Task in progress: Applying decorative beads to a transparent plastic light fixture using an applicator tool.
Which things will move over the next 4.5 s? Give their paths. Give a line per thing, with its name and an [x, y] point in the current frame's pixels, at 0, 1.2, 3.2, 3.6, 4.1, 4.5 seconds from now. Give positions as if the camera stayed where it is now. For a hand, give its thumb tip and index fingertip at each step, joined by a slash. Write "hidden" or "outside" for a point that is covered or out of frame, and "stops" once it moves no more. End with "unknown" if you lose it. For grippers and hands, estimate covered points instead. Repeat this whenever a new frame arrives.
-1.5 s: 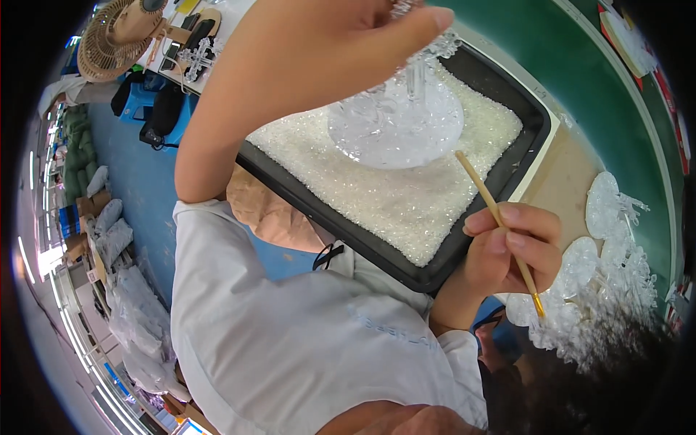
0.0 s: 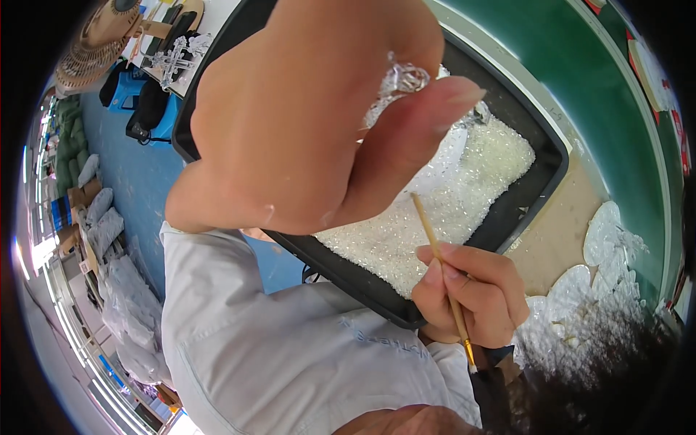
clear plastic cross fixture with round base: [419, 109] [415, 110] [426, 117] [374, 123] [357, 115] [347, 111]
thin wooden brush with gold ferrule: [447, 283] [437, 295] [442, 290] [447, 290] [426, 295] [426, 295]
left hand: [434, 94]/[393, 38] [404, 113]/[375, 64] [412, 44]/[380, 23] [416, 86]/[378, 63] [408, 75]/[357, 53] [394, 73]/[343, 51]
right hand: [429, 258]/[449, 275] [412, 267]/[435, 282] [418, 273]/[441, 288] [427, 266]/[455, 285] [407, 274]/[431, 291] [412, 270]/[435, 286]

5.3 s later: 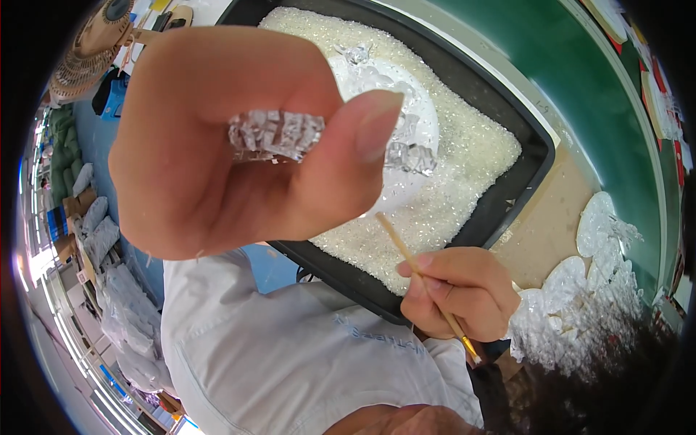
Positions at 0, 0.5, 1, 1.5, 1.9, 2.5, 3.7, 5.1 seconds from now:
clear plastic cross fixture with round base: [381, 87] [374, 89] [363, 97] [343, 141] [338, 136] [326, 146] [334, 146] [323, 151]
thin wooden brush with gold ferrule: [428, 288] [430, 283] [464, 280] [463, 270] [453, 275] [458, 274] [460, 273] [450, 277]
left hand: [351, 97]/[318, 80] [356, 99]/[326, 97] [338, 100]/[320, 96] [310, 211]/[242, 159] [297, 255]/[225, 175] [278, 269]/[211, 186] [282, 266]/[205, 184] [281, 278]/[210, 185]
right hand: [403, 280]/[432, 288] [413, 268]/[436, 281] [446, 260]/[462, 268] [450, 249]/[469, 259] [436, 253]/[455, 265] [443, 256]/[464, 266] [439, 261]/[461, 267] [436, 266]/[459, 273]

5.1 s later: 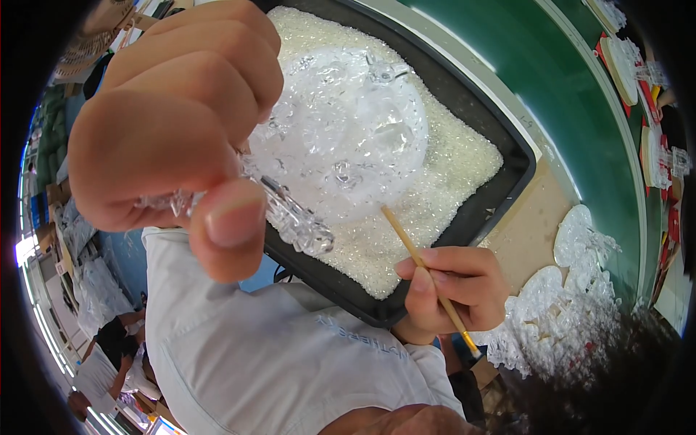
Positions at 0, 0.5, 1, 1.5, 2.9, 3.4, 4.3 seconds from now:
clear plastic cross fixture with round base: [324, 145] [387, 97] [376, 106] [377, 104] [352, 116] [341, 120] [341, 122]
thin wooden brush with gold ferrule: [431, 281] [459, 272] [432, 281] [421, 280] [419, 279] [420, 278] [428, 275]
left hand: [276, 266]/[206, 170] [353, 145]/[321, 37] [310, 75]/[295, 3] [455, 60]/outside [280, 130]/[230, 69] [265, 132]/[203, 82] [243, 157]/[194, 100]
right hand: [418, 269]/[440, 277] [454, 261]/[471, 268] [416, 260]/[440, 269] [398, 265]/[427, 270] [403, 258]/[430, 272] [399, 261]/[425, 274] [413, 257]/[438, 270]

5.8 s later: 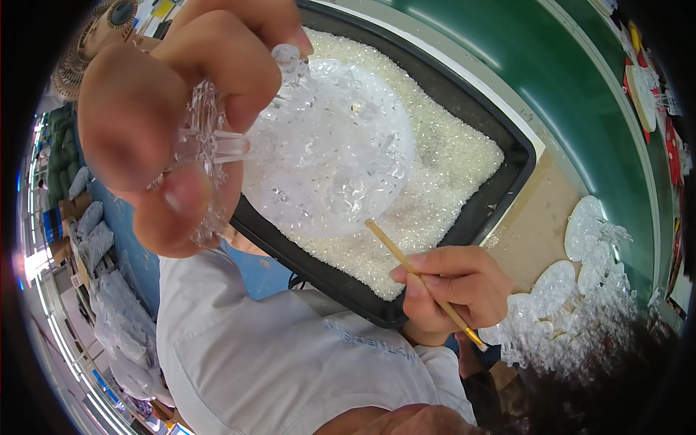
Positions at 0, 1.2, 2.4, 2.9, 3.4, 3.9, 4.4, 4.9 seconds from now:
clear plastic cross fixture with round base: [304, 147] [339, 160] [372, 162] [363, 104] [340, 125] [349, 121] [358, 118] [360, 117]
thin wooden brush with gold ferrule: [425, 283] [446, 301] [446, 306] [429, 297] [413, 286] [431, 276] [411, 282] [429, 278]
left hand: [222, 206]/[181, 148] [224, 179]/[188, 132] [280, 174]/outside [347, 9]/outside [324, 2]/outside [324, 10]/outside [329, 14]/outside [318, 6]/outside
right hand: [409, 273]/[435, 281] [423, 249]/[426, 243] [422, 237]/[428, 225] [406, 274]/[415, 264] [393, 283]/[411, 276] [415, 257]/[430, 260] [394, 266]/[408, 267] [416, 259]/[433, 262]

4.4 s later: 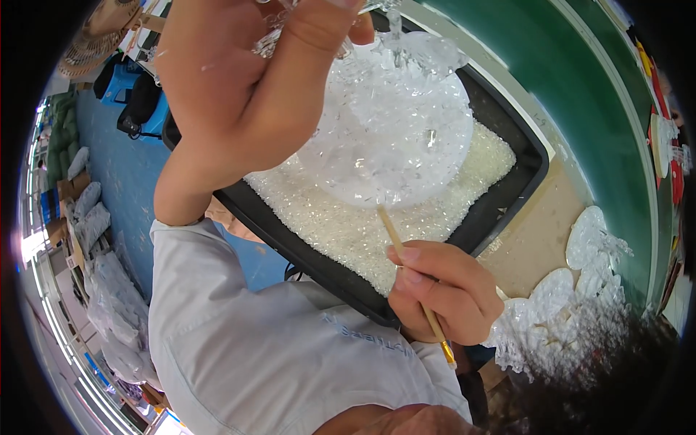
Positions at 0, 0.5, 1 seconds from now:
thin wooden brush with gold ferrule: [419, 285] [437, 282] [403, 285]
right hand: [401, 268]/[416, 270] [425, 261]/[442, 266] [386, 270]/[398, 269]

